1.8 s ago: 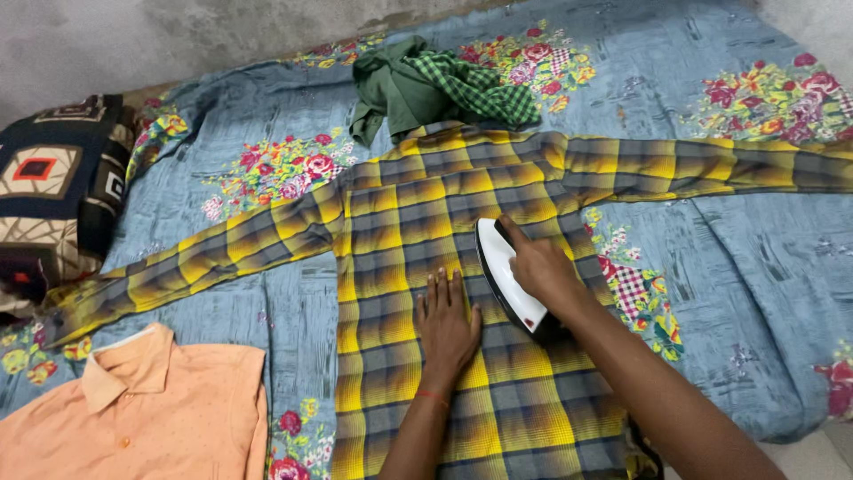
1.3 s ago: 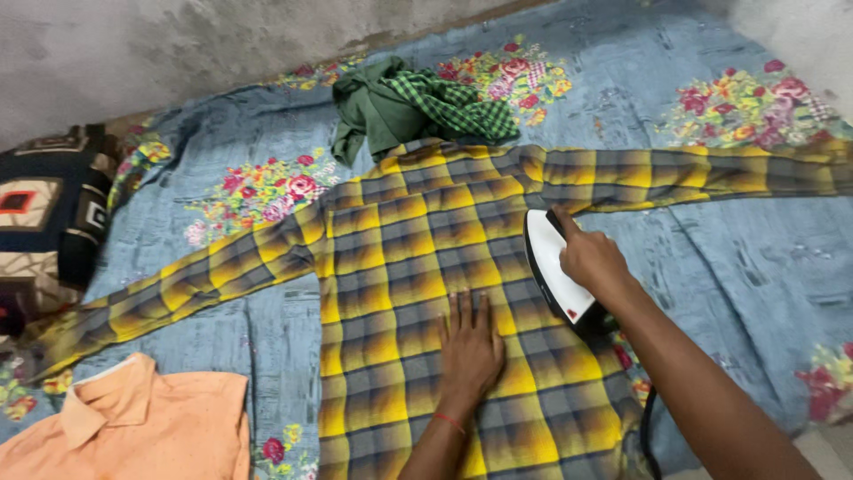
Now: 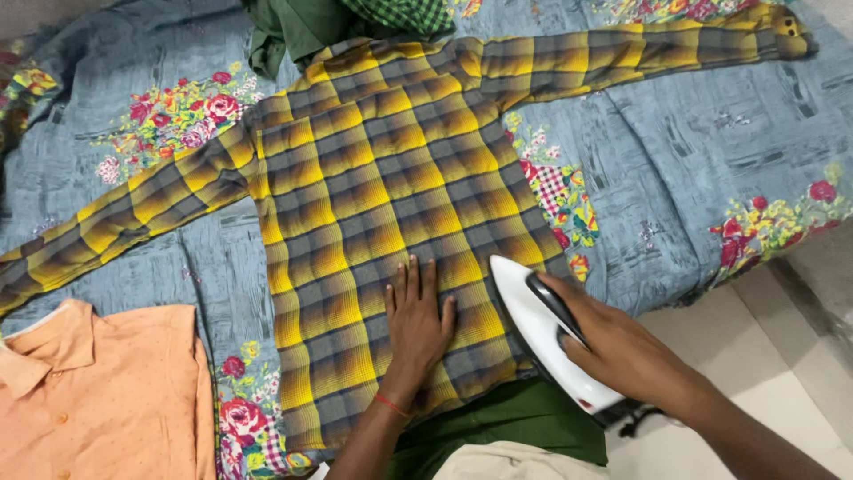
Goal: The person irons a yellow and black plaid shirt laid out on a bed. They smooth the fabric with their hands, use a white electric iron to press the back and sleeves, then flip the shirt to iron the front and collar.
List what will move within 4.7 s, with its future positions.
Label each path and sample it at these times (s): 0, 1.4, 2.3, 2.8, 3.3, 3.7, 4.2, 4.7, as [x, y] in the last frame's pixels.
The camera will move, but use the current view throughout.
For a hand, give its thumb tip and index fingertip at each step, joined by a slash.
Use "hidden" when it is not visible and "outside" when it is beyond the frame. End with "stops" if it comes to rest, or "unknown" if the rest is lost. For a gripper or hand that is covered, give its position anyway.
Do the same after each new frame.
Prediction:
white electric iron: [557, 339] [423, 299] [363, 277] [384, 220] [431, 208] [478, 201] [537, 244] [510, 303]
left hand: [450, 297]/[429, 261] [402, 325]/[369, 294] [335, 286]/[313, 257] [357, 245]/[341, 208] [383, 237]/[348, 213] [379, 240]/[343, 213] [384, 247]/[354, 221] [439, 305]/[411, 270]
right hand: [562, 343]/[542, 269] [418, 286]/[396, 227] [354, 267]/[332, 213] [376, 203]/[358, 154] [428, 194]/[415, 140] [478, 187]/[467, 131] [537, 230]/[526, 169] [511, 298]/[486, 234]

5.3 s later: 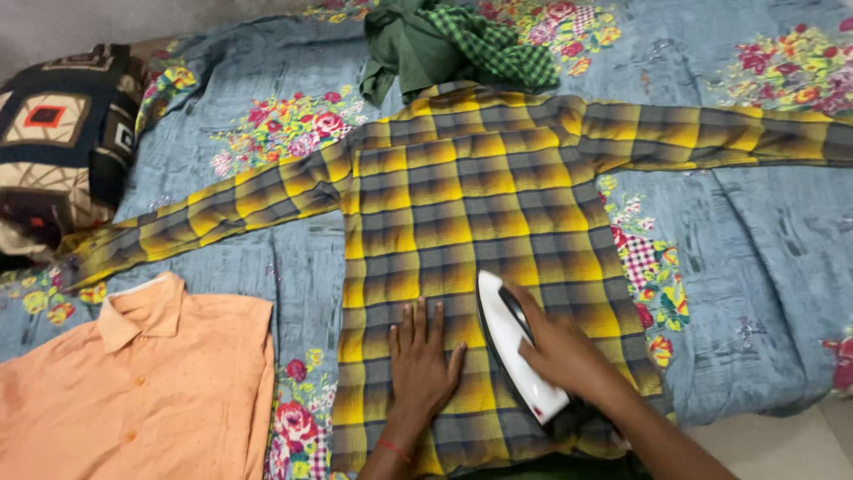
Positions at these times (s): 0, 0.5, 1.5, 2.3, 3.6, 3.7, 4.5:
white electric iron: [522, 352] [473, 378] [410, 356] [787, 176] [739, 174] stops
yellow and black plaid shirt: [480, 264] [480, 264] [480, 264] [480, 264] [480, 264] [477, 222] [476, 197]
left hand: [462, 343]/[436, 304] [423, 357]/[403, 319] [366, 377]/[349, 342] [762, 283]/[772, 218] [430, 180]/[425, 174] [394, 169]/[383, 158] [354, 133]/[357, 116]
right hand: [522, 342]/[516, 278] [470, 367]/[452, 298] [415, 349]/[426, 288] [780, 223]/[828, 186] [562, 167]/[563, 155] [562, 152]/[568, 136] [552, 97]/[562, 89]

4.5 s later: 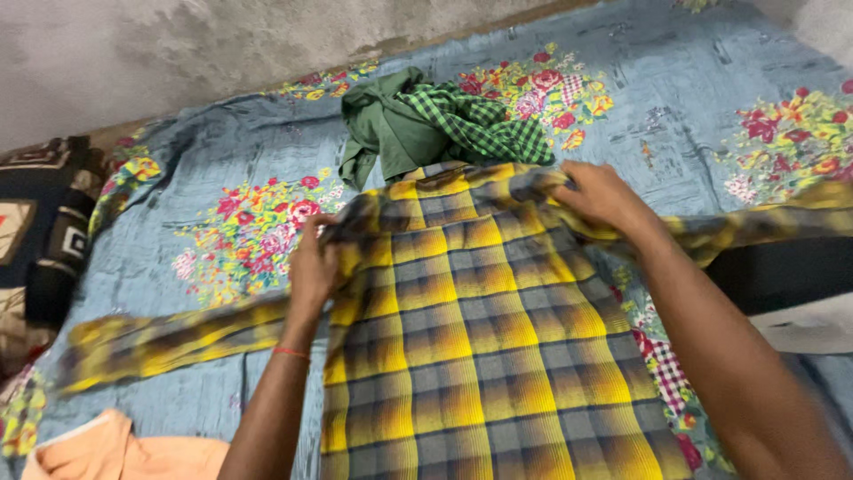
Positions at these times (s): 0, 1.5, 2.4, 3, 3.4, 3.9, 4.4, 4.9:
yellow and black plaid shirt: [480, 340] [488, 383] [449, 340] [451, 354] [427, 419] [443, 342] [435, 305] [435, 310]
left hand: [328, 246]/[331, 225] [379, 344]/[396, 311] [338, 278]/[338, 267] [418, 369]/[402, 327] [421, 416]/[397, 386] outside outside [24, 411]/outside
right hand: [555, 193]/[565, 182] [563, 304]/[561, 280] [535, 239]/[544, 199] [526, 392]/[544, 365] [414, 362]/[395, 346] [367, 293]/[361, 279] [328, 224]/[336, 210] [314, 284]/[313, 258]

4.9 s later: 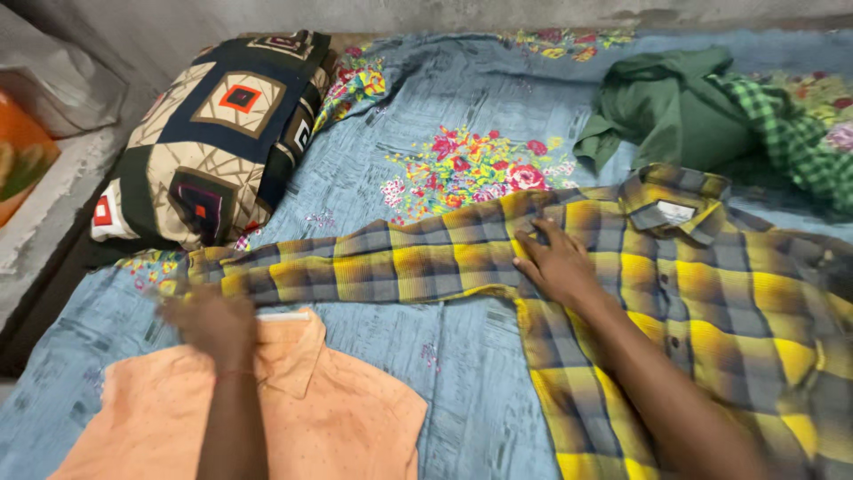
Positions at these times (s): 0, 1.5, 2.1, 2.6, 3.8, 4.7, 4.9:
yellow and black plaid shirt: [680, 353] [732, 453] [734, 409] [662, 349] [692, 361] [695, 414] [674, 396]
left hand: [235, 287]/[163, 275] outside outside [840, 243]/[830, 225] [827, 365]/[819, 340] outside outside
right hand: [518, 264]/[521, 234] outside outside unknown

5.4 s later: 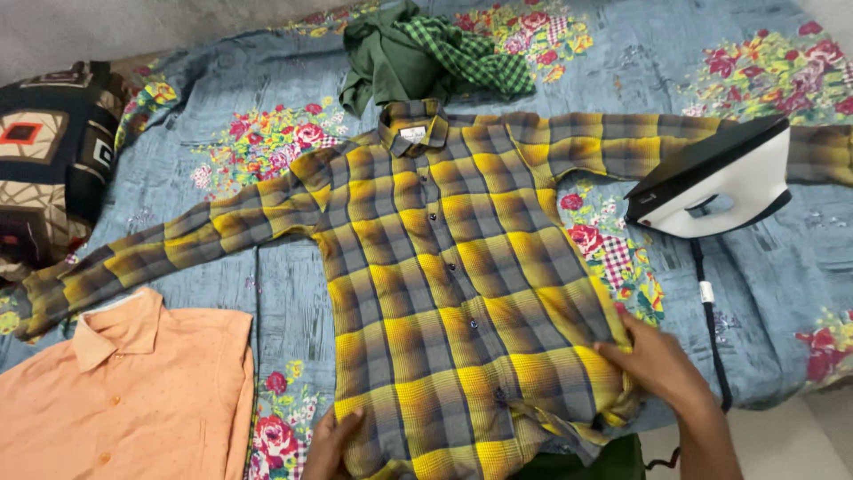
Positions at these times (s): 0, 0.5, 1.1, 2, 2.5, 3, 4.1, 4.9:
yellow and black plaid shirt: [453, 273] [455, 284] [451, 283] [440, 233] [440, 233] [446, 233] [456, 267] [456, 267]
left hand: [357, 410]/[363, 398] [339, 458]/[333, 449] [460, 472]/[453, 454] [406, 184]/[389, 160] [388, 164]/[375, 144] [176, 231]/[147, 231] [221, 218]/[208, 206] [385, 168]/[365, 144]
right hand: [597, 347]/[615, 322] [646, 397]/[654, 370] [502, 457]/[501, 424] [447, 173]/[452, 147] [448, 153]/[457, 130] [381, 166]/[374, 151] [334, 177]/[329, 153] [447, 149]/[458, 125]

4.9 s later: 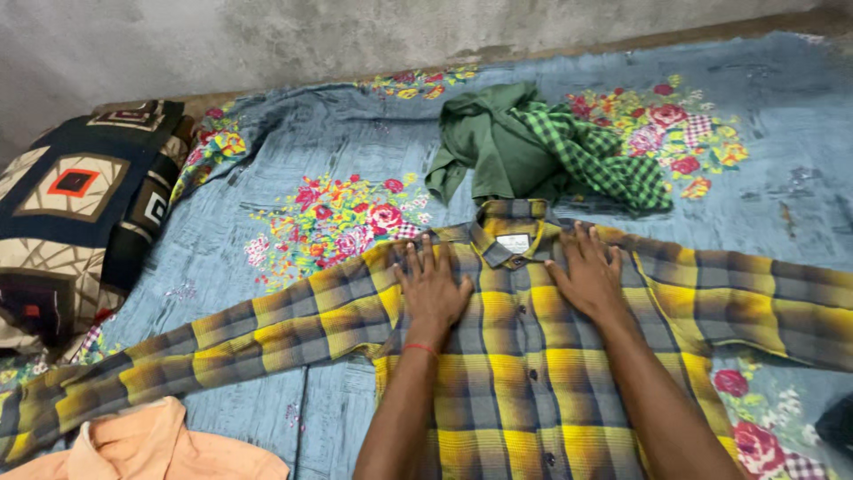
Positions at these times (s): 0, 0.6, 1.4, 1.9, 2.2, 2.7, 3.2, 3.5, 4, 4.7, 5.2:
white electric iron: [840, 424] [840, 424] [840, 424] [840, 424] [840, 424] [840, 424] [840, 424] [840, 424] [840, 424] [826, 342] [583, 309]
left hand: [468, 277]/[446, 241] [508, 280]/[486, 239] [485, 419]/[457, 365] [547, 473]/[534, 415] outside outside outside outside outside outside [564, 331]/[549, 292]
right hand: [549, 263]/[565, 232] [534, 272]/[548, 232] [652, 409]/[667, 365] outside/[575, 421] outside outside outside outside outside outside [626, 294]/[624, 252]

